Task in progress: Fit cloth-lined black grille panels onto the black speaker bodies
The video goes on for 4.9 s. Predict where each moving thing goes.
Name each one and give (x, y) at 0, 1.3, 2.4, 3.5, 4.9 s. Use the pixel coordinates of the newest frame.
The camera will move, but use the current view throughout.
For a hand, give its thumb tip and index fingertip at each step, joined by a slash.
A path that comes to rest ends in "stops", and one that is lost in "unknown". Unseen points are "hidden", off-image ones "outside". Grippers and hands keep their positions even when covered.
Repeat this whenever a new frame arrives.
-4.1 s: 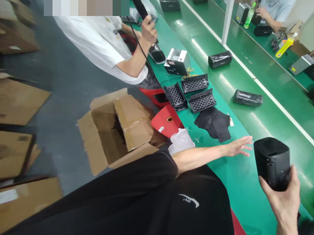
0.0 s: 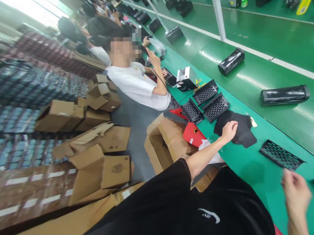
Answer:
black perforated grille panel: (281, 155) (281, 155) (281, 155) (280, 160) (294, 181)
black cloth piece: hidden (254, 138) (280, 172) (278, 162) (293, 181)
left hand: (238, 126)/(240, 125) (241, 134)/(240, 126) (284, 166)/(280, 163) (278, 147)/(273, 143) (284, 160)/(282, 156)
right hand: (271, 162)/(271, 166) (264, 141)/(264, 148) (301, 175)/(278, 166) (299, 168)/(301, 171) outside

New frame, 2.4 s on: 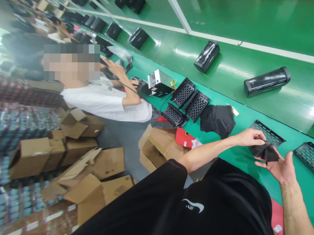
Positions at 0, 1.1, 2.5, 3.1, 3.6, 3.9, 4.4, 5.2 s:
black perforated grille panel: (269, 134) (265, 141) (275, 157) (275, 157) (274, 154) (274, 153) (273, 149) (256, 118)
black cloth piece: (265, 152) (263, 143) (275, 157) (275, 157) (274, 154) (274, 154) (273, 150) (257, 119)
left hand: (267, 146)/(264, 144) (260, 129)/(256, 126) (263, 141)/(262, 137) (262, 142)/(259, 135) (257, 143)/(259, 130) (255, 142)/(259, 130) (254, 138)/(259, 126) (238, 112)/(261, 115)
right hand: (282, 149)/(265, 146) (282, 143)/(285, 144) (296, 163)/(301, 162) stops

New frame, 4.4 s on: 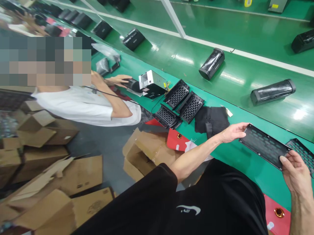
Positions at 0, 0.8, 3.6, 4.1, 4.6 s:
black speaker body: (273, 92) (273, 92) (281, 143) (277, 138) (280, 146)
black perforated grille panel: (264, 146) (249, 119) hidden hidden hidden
black cloth piece: (264, 146) (249, 119) hidden hidden hidden
left hand: (247, 136)/(251, 126) (232, 112)/(253, 116) (264, 123)/(281, 133) (258, 120)/(270, 120) (263, 128)/(262, 106)

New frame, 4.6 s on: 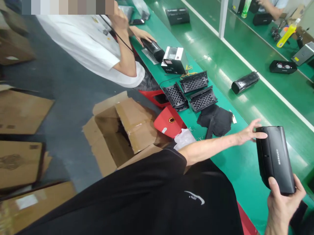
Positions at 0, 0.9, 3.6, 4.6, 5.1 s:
black speaker body: (276, 159) hidden hidden (293, 139) (293, 139)
black cloth piece: (210, 129) (210, 129) (220, 141) (238, 156) (245, 154)
left hand: (270, 140)/(268, 125) (259, 148)/(263, 146) (223, 137)/(216, 141) (242, 148)/(234, 150) (245, 147)/(236, 149)

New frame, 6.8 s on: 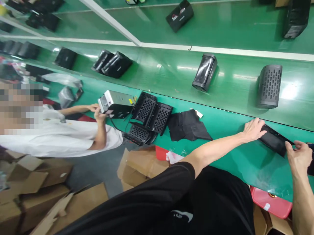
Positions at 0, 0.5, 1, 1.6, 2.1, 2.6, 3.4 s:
black perforated grille panel: (275, 140) (267, 145) (240, 154) (232, 159) (232, 158) (232, 155) (229, 148)
black cloth piece: (274, 140) (266, 145) (240, 155) (231, 161) (231, 159) (231, 156) (227, 149)
left hand: (266, 132)/(264, 126) (258, 131)/(253, 130) (224, 139)/(222, 135) (212, 147)/(214, 140) (211, 148)/(214, 138) (211, 146)/(214, 136) (207, 141)/(211, 131)
right hand: (288, 143)/(293, 143) (283, 144)/(285, 144) (256, 157)/(264, 151) (249, 165)/(257, 158) (249, 164)/(258, 159) (249, 160)/(258, 156) (245, 148)/(255, 146)

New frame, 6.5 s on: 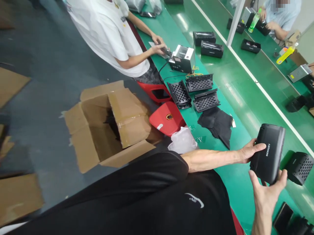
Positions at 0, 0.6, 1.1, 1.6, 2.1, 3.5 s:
black speaker body: (268, 153) (272, 169) (278, 168) (284, 172) (286, 173) (278, 174)
left hand: (264, 147)/(264, 142) (265, 151)/(278, 132) (268, 152)/(281, 134) (274, 155)/(288, 137) (274, 157)/(287, 137) (257, 157)/(251, 162)

